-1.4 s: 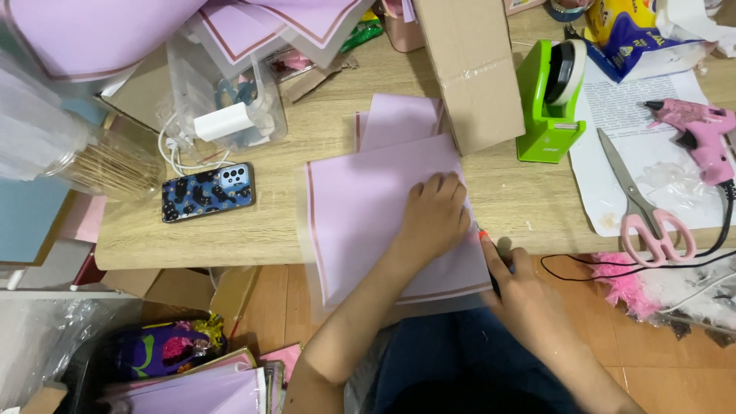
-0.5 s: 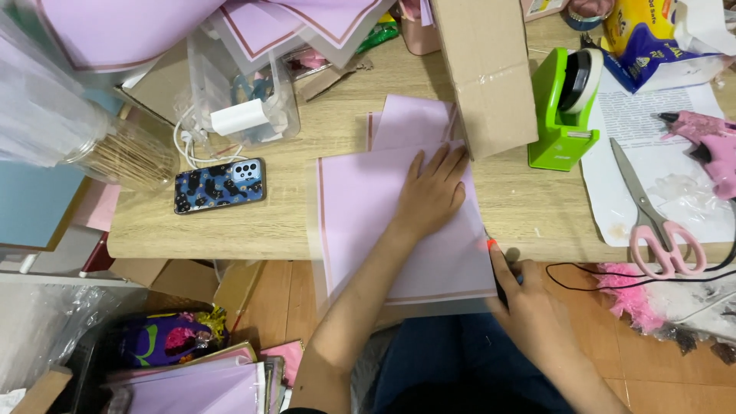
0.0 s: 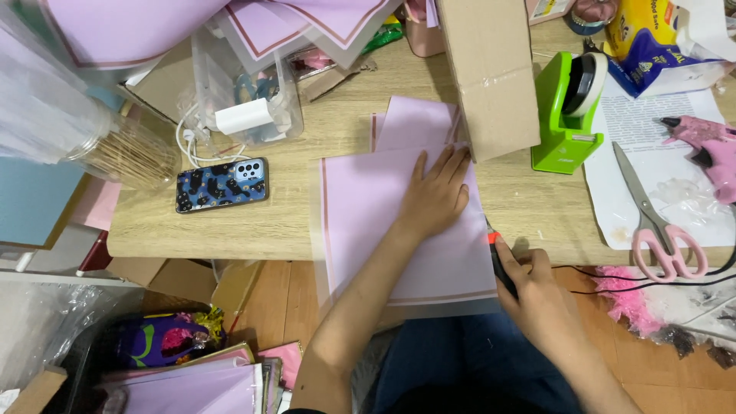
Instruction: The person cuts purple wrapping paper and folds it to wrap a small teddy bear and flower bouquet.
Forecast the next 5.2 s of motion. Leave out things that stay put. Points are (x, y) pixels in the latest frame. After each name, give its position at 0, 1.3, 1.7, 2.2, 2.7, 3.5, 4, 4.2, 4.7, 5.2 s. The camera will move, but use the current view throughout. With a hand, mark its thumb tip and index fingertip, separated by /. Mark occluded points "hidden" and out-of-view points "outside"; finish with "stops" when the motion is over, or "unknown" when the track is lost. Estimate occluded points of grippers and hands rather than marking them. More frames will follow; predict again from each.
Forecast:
red and black box cutter: (499, 260) (490, 231) (486, 214) (483, 200) (482, 201) (471, 196) (470, 194) (468, 194) (518, 239) (678, 190)
purple wrapping paper sheet: (397, 232) (398, 232) (398, 231) (399, 231) (398, 232) (398, 229) (396, 228) (388, 226) (380, 206) (376, 169)
left hand: (461, 187)/(468, 155) (462, 186)/(467, 155) (473, 196)/(467, 153) (470, 195)/(466, 155) (469, 196)/(465, 156) (469, 193)/(460, 154) (473, 199)/(462, 154) (469, 201)/(460, 157) (462, 190)/(451, 142) (462, 163)/(459, 126)
right hand: (492, 286)/(500, 242) (483, 255)/(493, 215) (480, 236)/(489, 202) (479, 220)/(486, 187) (479, 223)/(488, 188) (473, 216)/(484, 181) (470, 212)/(481, 177) (473, 211)/(482, 177) (521, 266)/(525, 213) (705, 193)/(673, 191)

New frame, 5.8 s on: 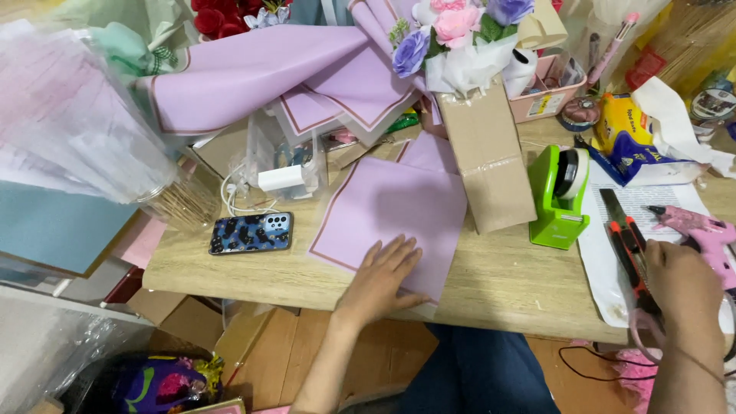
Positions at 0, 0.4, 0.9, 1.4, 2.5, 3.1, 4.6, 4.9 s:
red and black box cutter: (628, 246) (637, 244) (643, 256) stops
purple wrapping paper sheet: (393, 225) (391, 228) (392, 234) (391, 241) (434, 264) (528, 288) (509, 275) (476, 271)
purple wrapping paper sheet: hidden hidden hidden (308, 271) (371, 229) (377, 235) (386, 222) (386, 222)
left hand: (425, 296)/(421, 251) (403, 301)/(406, 268) (402, 301)/(411, 280) (375, 311)/(349, 287) (411, 308)/(391, 303) (404, 227)/(394, 225) (365, 236)/(414, 227) (408, 283)/(394, 253)
right hand: (659, 244)/(654, 265) (653, 250)/(662, 257) (463, 288)/(446, 257) (440, 279)/(428, 276) (524, 262)/(520, 241) (606, 286)/(602, 257) (606, 273)/(611, 264) (564, 270)/(565, 243)

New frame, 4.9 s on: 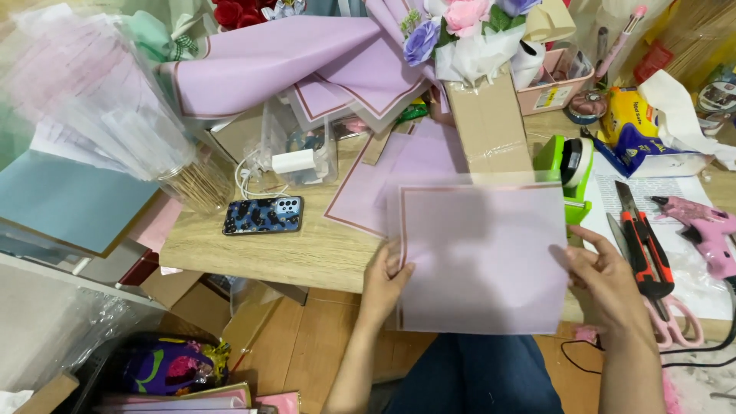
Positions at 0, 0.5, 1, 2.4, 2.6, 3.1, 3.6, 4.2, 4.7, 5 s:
purple wrapping paper sheet: (480, 255) (491, 242) (479, 273) (483, 285) (491, 296) (488, 296) (482, 302) (483, 299) (482, 328) (483, 330)
left hand: (413, 265)/(400, 237) (424, 285)/(418, 249) (458, 300)/(438, 269) (456, 312)/(453, 306) (463, 326)/(459, 311) (470, 335)/(467, 320) (481, 350)/(466, 316) (455, 336)/(465, 317) (464, 335)/(464, 326) (472, 334)/(461, 330)
right hand: (565, 254)/(567, 230) (558, 260)/(567, 271) (491, 299)/(485, 277) (496, 320)/(498, 300) (496, 325)/(507, 321) (492, 319)/(487, 313) (475, 330)/(470, 319) (473, 336)/(469, 318) (517, 334)/(521, 319) (507, 350)/(519, 333)

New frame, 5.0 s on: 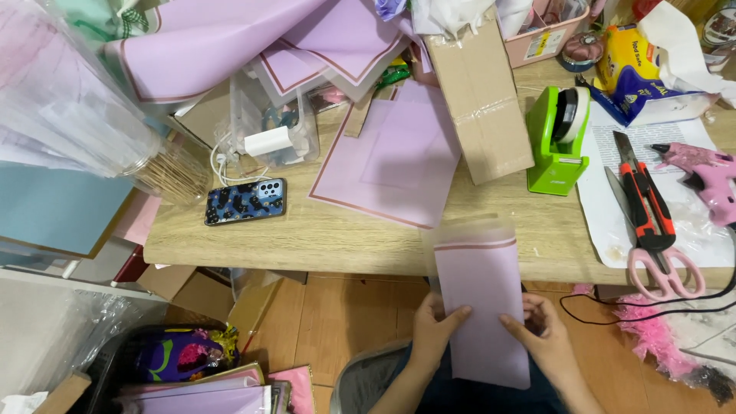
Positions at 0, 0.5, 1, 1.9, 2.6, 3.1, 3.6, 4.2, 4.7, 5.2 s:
purple wrapping paper sheet: (481, 301) (482, 308) (486, 307) (555, 282) (648, 214) (547, 204) (534, 216) (530, 208) (533, 213) (542, 211)
teddy bear and flower bouquet: (458, 28) (458, 28) (458, 28) outside (442, 97) (437, 306) (430, 278) (432, 267) stops
left hand: (469, 307)/(458, 303) (469, 306)/(451, 297) (462, 305)/(453, 297) (439, 67)/(411, 70) (460, 198)/(422, 156) (440, 359)/(421, 310) (441, 336)/(410, 285) (452, 324)/(420, 288) (447, 326)/(425, 289) (453, 324)/(424, 289)
right hand: (506, 319)/(517, 300) (491, 328)/(492, 312) (489, 329)/(488, 317) (542, 323)/(547, 311) (623, 269)/(630, 275) (508, 277)/(512, 265) (491, 289)/(492, 282) (501, 284)/(511, 270) (497, 310)/(500, 291) (493, 305)/(493, 291)

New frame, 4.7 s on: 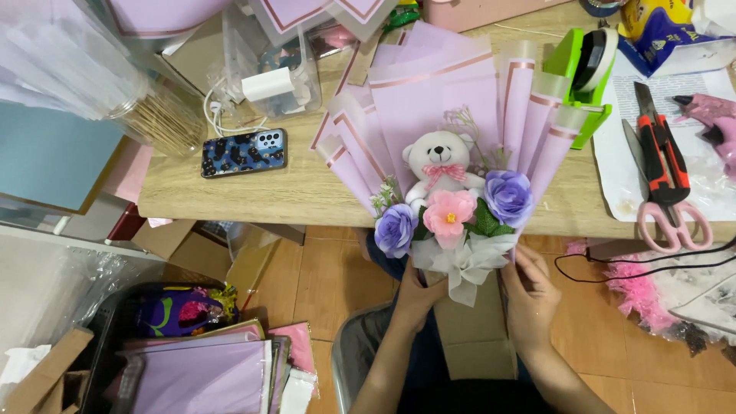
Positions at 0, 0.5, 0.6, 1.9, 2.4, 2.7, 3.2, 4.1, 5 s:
purple wrapping paper sheet: (550, 163) (558, 162) (555, 161) (545, 158) (557, 160) (557, 158) (556, 160) (559, 164) (566, 165)
left hand: (453, 278)/(430, 244) (460, 276)/(429, 244) (460, 275)/(427, 245) (455, 278)/(437, 264) (459, 274)/(438, 264) (462, 274)/(440, 265) (460, 275)/(443, 271) (462, 273)/(434, 263) (461, 277)/(434, 259)

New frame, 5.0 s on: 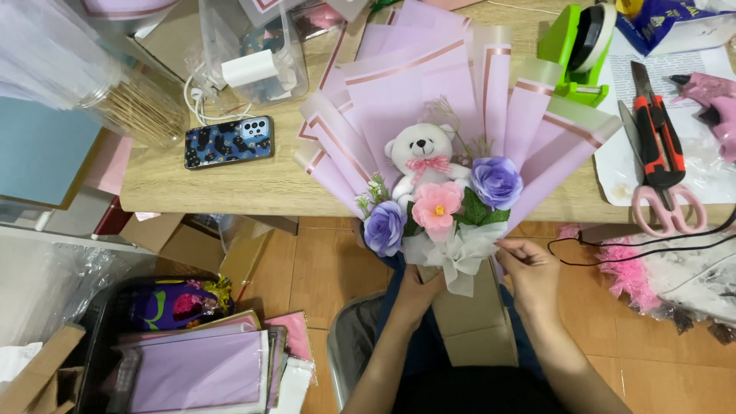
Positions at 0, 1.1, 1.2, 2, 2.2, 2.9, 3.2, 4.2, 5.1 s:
purple wrapping paper sheet: (562, 149) (565, 148) (561, 147) (550, 144) (549, 143) (535, 136) (533, 139) (518, 140) (524, 138)
teddy bear and flower bouquet: (437, 208) (437, 210) (437, 209) (432, 208) (434, 205) (427, 207) (426, 208) (419, 207) (427, 216)
left hand: (455, 266)/(428, 248) (450, 269)/(438, 251) (451, 269)/(439, 252) (420, 265)/(430, 242) (421, 267)/(436, 245) (415, 268)/(441, 247) (413, 268)/(444, 250) (411, 271)/(443, 254) (417, 272)/(445, 249)
right hand: (495, 250)/(497, 241) (496, 243)/(499, 235) (496, 241)/(497, 234) (489, 241)/(493, 235) (489, 237)/(498, 226) (484, 238)/(489, 229) (484, 239)/(485, 234) (483, 238)/(475, 235) (456, 299)/(478, 244)

